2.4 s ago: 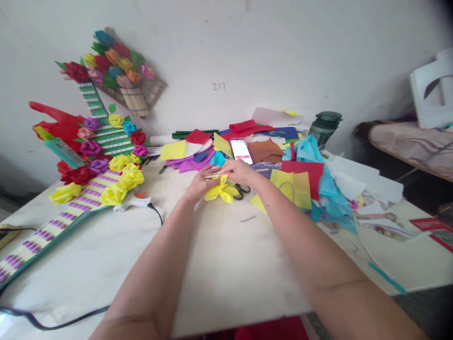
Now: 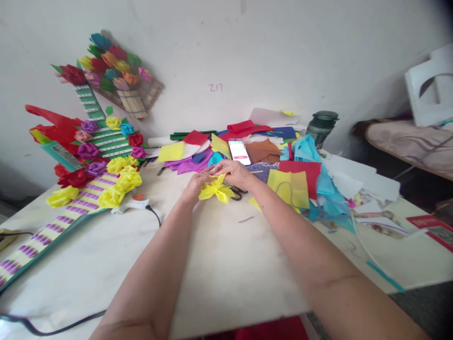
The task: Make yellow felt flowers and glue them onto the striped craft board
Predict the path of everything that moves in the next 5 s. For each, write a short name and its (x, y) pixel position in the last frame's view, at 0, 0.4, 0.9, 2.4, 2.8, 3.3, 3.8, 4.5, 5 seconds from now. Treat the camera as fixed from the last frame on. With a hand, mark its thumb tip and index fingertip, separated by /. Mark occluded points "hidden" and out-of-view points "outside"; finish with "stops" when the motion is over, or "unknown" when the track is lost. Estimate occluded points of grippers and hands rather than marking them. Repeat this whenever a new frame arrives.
yellow felt flower: (216, 190) (217, 189) (218, 192) (221, 205) (219, 210) (216, 211) (217, 213) (218, 209) (217, 208)
thin wooden stick: (239, 173) (239, 173) (233, 174) (230, 185) (226, 188) (224, 192) (225, 194) (223, 192) (223, 190)
left hand: (214, 178)/(220, 173) (217, 174)/(221, 175) (218, 180)/(224, 180) (224, 196)/(223, 195) (220, 201)/(217, 204) (216, 203)/(217, 203) (218, 204)/(218, 203) (215, 202)/(218, 197) (215, 199)/(216, 196)
right hand: (218, 177)/(213, 178) (219, 177)/(214, 178) (222, 178)/(215, 180) (228, 188)/(219, 187) (227, 193)/(216, 192) (223, 195)/(214, 194) (224, 195)/(215, 196) (224, 196)/(215, 197) (223, 194)/(214, 193)

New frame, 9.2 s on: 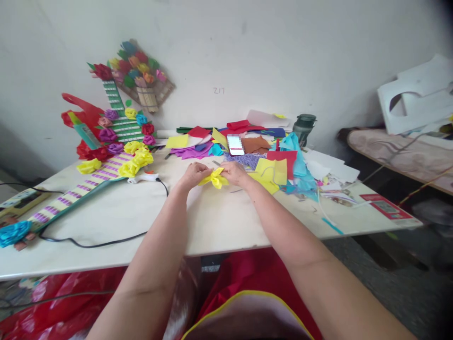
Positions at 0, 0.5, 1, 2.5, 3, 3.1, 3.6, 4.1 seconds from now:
left hand: (214, 170)/(207, 178) (213, 170)/(209, 177) (214, 171)/(212, 174) (213, 172)/(211, 176) (216, 170)/(215, 172) (216, 170)/(215, 172) (213, 170)/(211, 177) (211, 169)/(209, 175)

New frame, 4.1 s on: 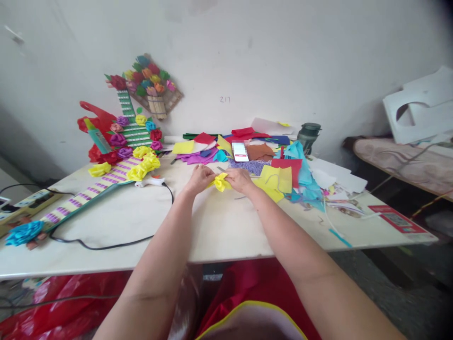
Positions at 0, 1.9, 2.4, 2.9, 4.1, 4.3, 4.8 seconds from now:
thin wooden stick: hidden (233, 168) (236, 167) hidden (227, 174) (226, 175) hidden

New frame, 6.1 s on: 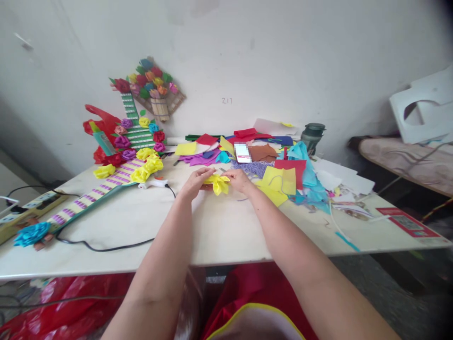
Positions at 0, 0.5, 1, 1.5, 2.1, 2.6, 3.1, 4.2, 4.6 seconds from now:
left hand: (213, 170)/(216, 171) (217, 175)/(216, 181) stops

